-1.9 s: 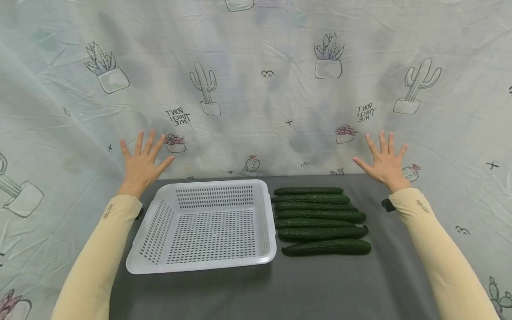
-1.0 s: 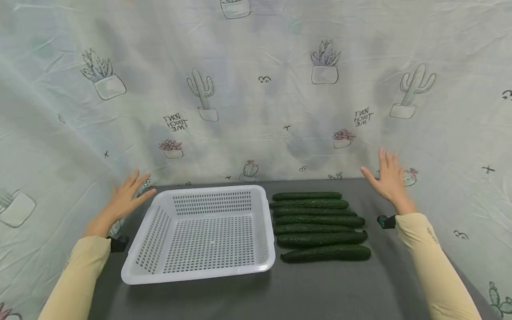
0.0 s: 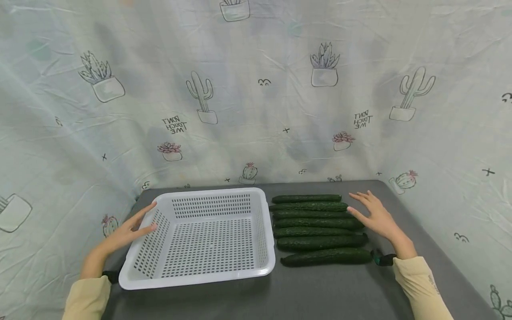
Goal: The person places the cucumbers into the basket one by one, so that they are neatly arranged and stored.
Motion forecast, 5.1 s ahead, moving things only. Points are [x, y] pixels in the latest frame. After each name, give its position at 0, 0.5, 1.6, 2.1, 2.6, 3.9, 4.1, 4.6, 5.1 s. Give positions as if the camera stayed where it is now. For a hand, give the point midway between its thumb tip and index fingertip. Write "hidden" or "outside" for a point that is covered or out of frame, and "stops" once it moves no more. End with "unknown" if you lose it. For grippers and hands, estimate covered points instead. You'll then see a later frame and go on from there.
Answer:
dark green cucumber: [326, 257] [326, 257] [326, 257] [326, 257] [326, 256] [327, 244] [327, 240] [325, 224] [315, 210]
right hand: [348, 204] [339, 225] [330, 259] [331, 258] [331, 258] [327, 247] [325, 241] [325, 226] [316, 211]

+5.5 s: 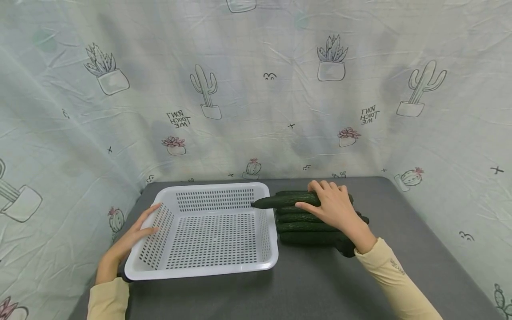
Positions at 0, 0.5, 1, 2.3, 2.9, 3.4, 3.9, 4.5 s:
dark green cucumber: [302, 201] [275, 195] [250, 198] [220, 202] [217, 199] [219, 209] [220, 214] [219, 216]
right hand: [301, 201] [274, 196] [249, 198] [217, 200] [214, 196] [216, 205] [216, 210] [217, 215]

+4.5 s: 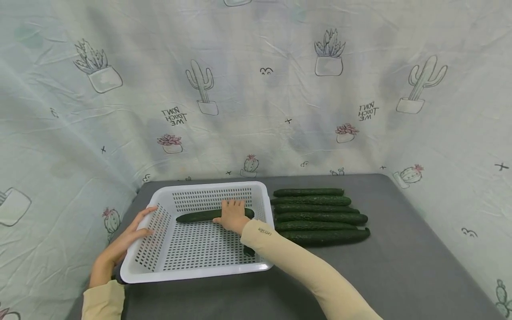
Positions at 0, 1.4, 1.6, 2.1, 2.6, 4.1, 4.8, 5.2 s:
right hand: [214, 214] [211, 213] [209, 214] [209, 201] [224, 195] [282, 207] [303, 226] [311, 237]

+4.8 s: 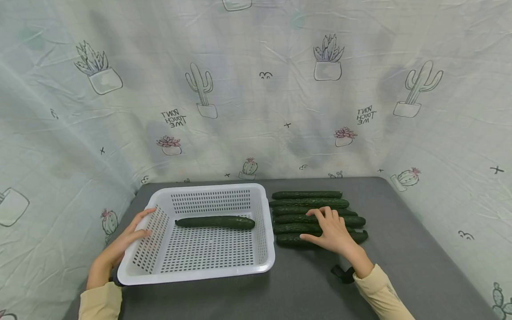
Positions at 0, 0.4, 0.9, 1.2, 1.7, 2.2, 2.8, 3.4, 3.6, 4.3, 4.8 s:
long dark green cucumber: [322, 239] [322, 239] [322, 239] [321, 239] [321, 240] [318, 232] [320, 227] [324, 229] [324, 228] [325, 217] [326, 209]
right hand: [302, 228] [310, 239] [313, 244] [313, 245] [313, 243] [310, 234] [311, 229] [313, 231] [314, 231] [315, 220] [313, 211]

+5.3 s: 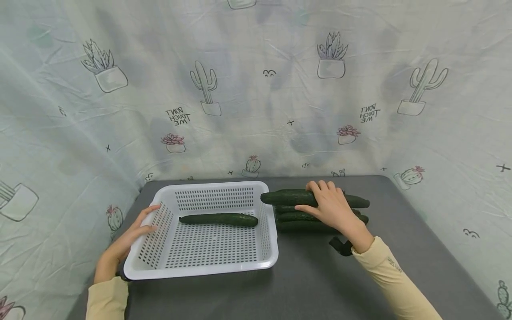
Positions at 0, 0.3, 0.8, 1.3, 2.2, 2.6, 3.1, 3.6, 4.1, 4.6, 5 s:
long dark green cucumber: [315, 198] [300, 201] [280, 203] [264, 206] [235, 201] [221, 207] [215, 213] [217, 221] [217, 222] stops
right hand: [299, 202] [284, 204] [263, 207] [247, 210] [218, 202] [203, 206] [195, 214] [199, 221] [200, 224] stops

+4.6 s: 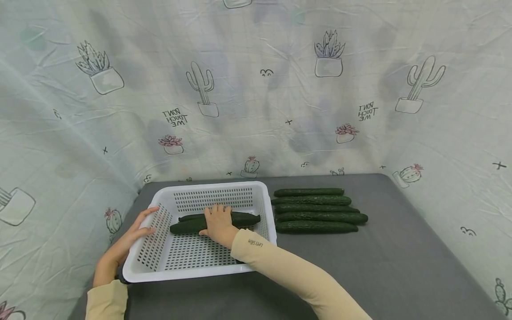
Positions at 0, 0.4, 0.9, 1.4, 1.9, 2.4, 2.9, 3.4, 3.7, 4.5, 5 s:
long dark green cucumber: [215, 225] [215, 227] [215, 229] [214, 233] [213, 237] stops
right hand: [199, 226] [200, 228] [201, 230] [203, 232] [204, 232] [205, 223] [215, 216] [231, 210] [242, 206] [278, 205] [295, 214]

